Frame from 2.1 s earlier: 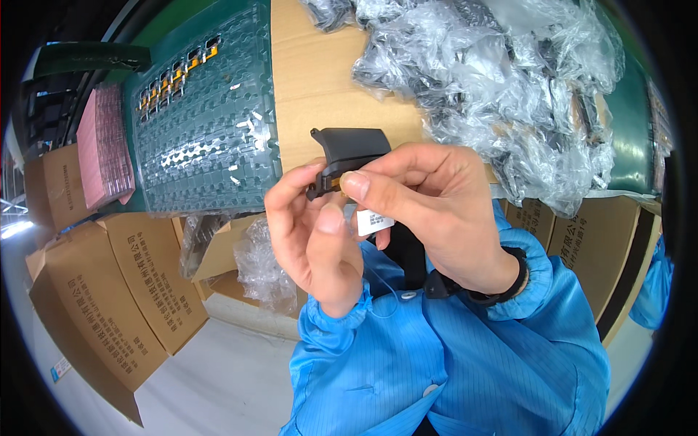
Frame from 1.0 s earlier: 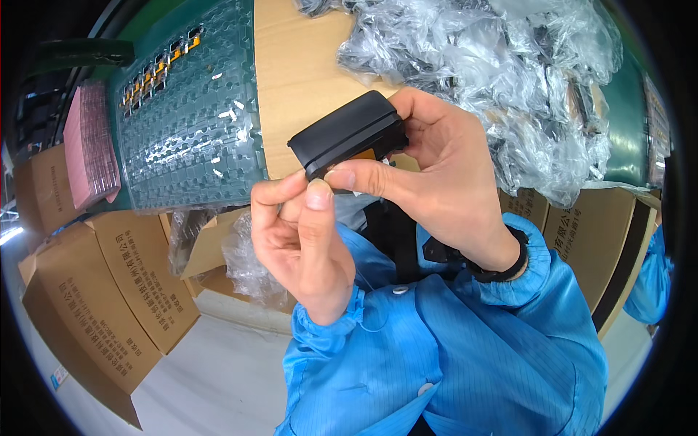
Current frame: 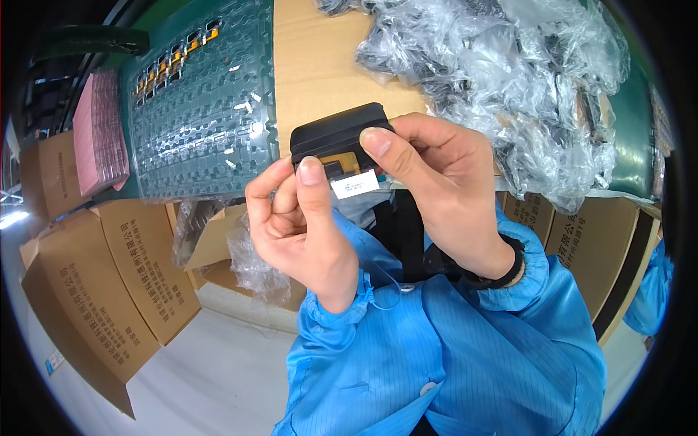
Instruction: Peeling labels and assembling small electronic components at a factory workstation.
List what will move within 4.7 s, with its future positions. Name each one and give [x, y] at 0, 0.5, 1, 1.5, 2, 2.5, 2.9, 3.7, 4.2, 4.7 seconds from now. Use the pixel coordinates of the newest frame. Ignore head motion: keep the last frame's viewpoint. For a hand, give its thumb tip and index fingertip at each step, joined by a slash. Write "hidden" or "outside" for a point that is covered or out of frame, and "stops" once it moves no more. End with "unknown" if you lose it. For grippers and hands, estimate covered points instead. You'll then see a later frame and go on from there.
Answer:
black plastic housing: [340, 135] [358, 130] [356, 123] [360, 118] [365, 112] [365, 111] [358, 119] [358, 119] [354, 119] [361, 119]
small display module with orange flex cable: [349, 174] [363, 163] [362, 142] [365, 143] [375, 138] [378, 133] [373, 132] [368, 140] [358, 143] [386, 158]
left hand: [308, 166]/[290, 160] [309, 156]/[300, 141] [323, 145]/[308, 140] [350, 155]/[342, 153] [355, 141]/[351, 136] [363, 138]/[364, 129] [227, 155]/[222, 152] [320, 150]/[312, 131] [304, 170]/[296, 147] [352, 156]/[325, 127]
right hand: [370, 140]/[365, 153] [384, 130]/[376, 136] [377, 154]/[370, 163] [377, 152]/[374, 166] [381, 148]/[380, 151] [381, 147]/[382, 156] [380, 142]/[383, 151] [400, 160]/[395, 151] [377, 148]/[373, 123] [396, 146]/[397, 134]

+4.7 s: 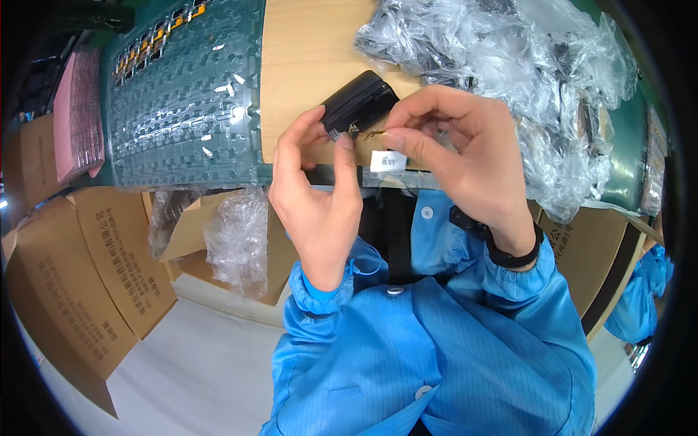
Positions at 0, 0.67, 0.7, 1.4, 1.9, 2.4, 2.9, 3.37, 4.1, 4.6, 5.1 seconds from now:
black plastic housing: [359, 106] [373, 114] [373, 115] [359, 125] [376, 122] [376, 122] [370, 134] [368, 132] [352, 125] [337, 116] [350, 130]
small display module with orange flex cable: [382, 150] [381, 168] [381, 168] [347, 157] [375, 148] [373, 141] [374, 170] [370, 171] [356, 152] [340, 139] [356, 157]
left hand: [344, 145]/[317, 111] [348, 163]/[332, 129] [350, 162]/[332, 129] [313, 158]/[286, 140] [321, 172]/[293, 156] [322, 163]/[294, 152] [313, 164]/[283, 140] [326, 156]/[300, 141] [296, 150]/[278, 138] [298, 135]/[278, 138] [288, 156]/[270, 145]
right hand: [395, 139]/[398, 126] [388, 149]/[390, 138] [388, 149]/[392, 139] [382, 148]/[403, 115] [358, 158]/[398, 87] [366, 149]/[400, 65] [405, 126]/[402, 78] [398, 132]/[400, 81] [401, 122]/[402, 103] [361, 151]/[358, 144] [392, 174]/[377, 170]

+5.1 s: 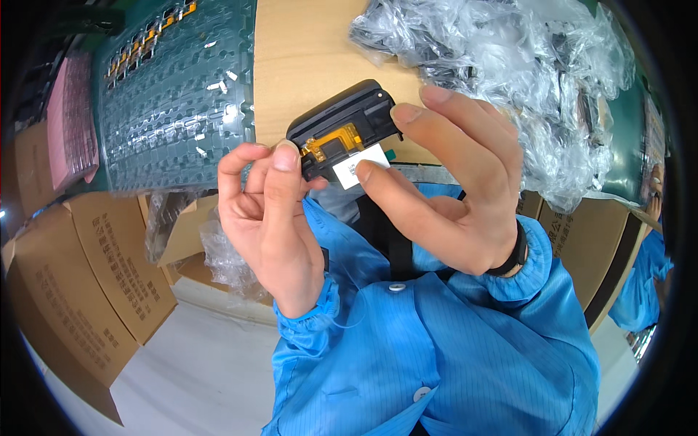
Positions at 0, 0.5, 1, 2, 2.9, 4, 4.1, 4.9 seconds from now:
black plastic housing: [342, 126] [358, 121] [377, 115] [380, 120] [375, 133] [390, 148] [388, 152] [364, 141]
small display module with orange flex cable: [350, 155] [364, 159] [378, 158] [385, 152] [380, 163] [380, 155] [378, 161] [356, 170]
left hand: [278, 157]/[260, 146] [291, 170]/[261, 142] [311, 175]/[269, 136] [314, 169]/[267, 138] [331, 163]/[267, 141] [308, 162]/[294, 133] [307, 161]/[288, 132] [317, 164]/[273, 147]
right hand: [388, 171]/[373, 168] [398, 165]/[402, 138] [412, 157]/[425, 133] [388, 178]/[381, 128] [399, 170]/[398, 157] [426, 117]/[414, 140] [423, 123]/[414, 147] [404, 139]/[415, 158]

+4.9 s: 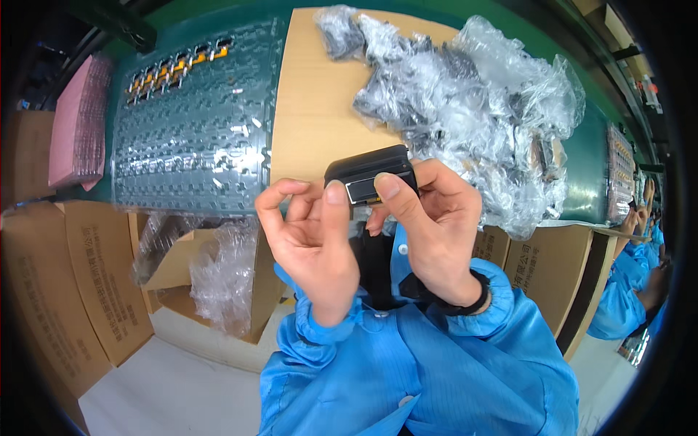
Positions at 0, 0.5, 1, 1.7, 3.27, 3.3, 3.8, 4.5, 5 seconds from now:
black plastic housing: [369, 174] outside outside stops
small display module with orange flex cable: [363, 191] outside outside stops
black plastic housing: [341, 37] [341, 37] [332, 42] [297, 87] [316, 103] [320, 103] [319, 103] [324, 138] [321, 147]
clear plastic bag: [339, 32] [339, 32] [330, 37] [318, 90] [207, 281] [211, 277] hidden hidden hidden
left hand: [329, 194]/[297, 180] [314, 218]/[292, 192] [260, 223]/[256, 217] [231, 122]/[223, 106] [193, 294]/[187, 292] [197, 294]/[190, 292] [181, 92]/[168, 97] [176, 81]/[161, 87] [184, 87]/[168, 90]
right hand: [390, 177]/[396, 190] outside [331, 17]/[337, 11] [382, 71]/[374, 77] [315, 201]/[300, 178] [315, 195]/[300, 171] [333, 180]/[334, 134] [340, 142]/[339, 125] [339, 154]/[337, 138]

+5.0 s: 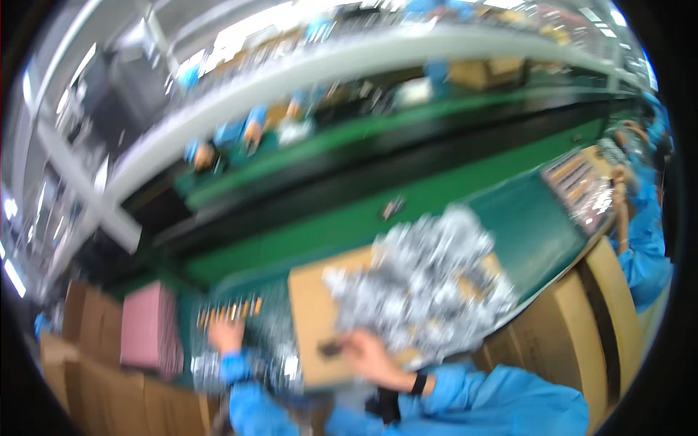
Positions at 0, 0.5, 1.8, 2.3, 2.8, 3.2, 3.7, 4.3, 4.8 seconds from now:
small display module with orange flex cable: hidden hidden [330, 364] [333, 367] [336, 370] [336, 375] [332, 388] [361, 361] [344, 365]
small peeled backing strip: hidden hidden hidden hidden hidden [332, 375] [286, 412] hidden hidden
left hand: [240, 316]/[228, 317] [236, 325]/[234, 326] [335, 378]/[327, 372] [313, 391]/[330, 400] [321, 380]/[325, 373] [330, 381]/[328, 376] [288, 421]/[286, 420] [329, 347]/[314, 338] [325, 353]/[318, 342]
right hand: [344, 349]/[340, 340] [350, 352]/[346, 337] [336, 364]/[332, 367] [335, 378]/[324, 377] [338, 362]/[337, 364] [337, 369]/[337, 370] [342, 379]/[340, 388] [382, 358]/[378, 359] [356, 360]/[352, 361]

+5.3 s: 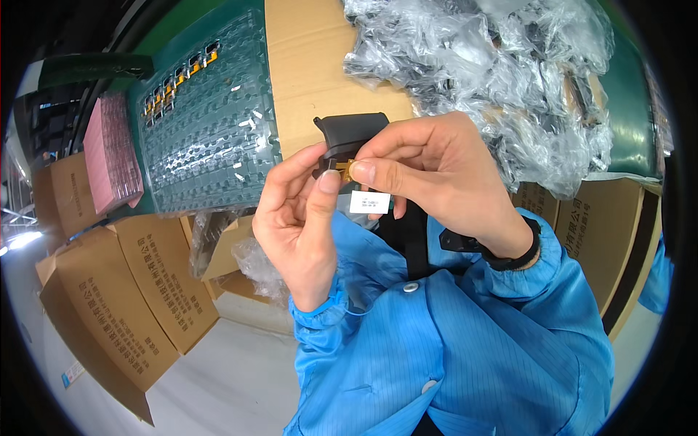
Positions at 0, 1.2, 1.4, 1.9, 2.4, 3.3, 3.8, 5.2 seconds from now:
black plastic housing: [352, 135] [333, 134] [337, 137] [342, 138] [341, 144] [354, 124] stops
small display module with orange flex cable: [362, 191] [350, 159] [354, 160] [350, 170] [349, 179] [358, 144] stops
left hand: [327, 175]/[311, 145] [294, 190]/[285, 163] [302, 198]/[292, 171] [290, 173]/[298, 146] [307, 167]/[300, 159] [332, 150]/[323, 147] [344, 159]/[338, 159] [252, 231]/[249, 234]
right hand: [361, 166]/[359, 172] [329, 176]/[338, 149] [334, 173]/[340, 149] [372, 128]/[368, 156] [374, 133]/[362, 157] [367, 153]/[363, 168] [364, 152]/[368, 174] [378, 154]/[388, 162]

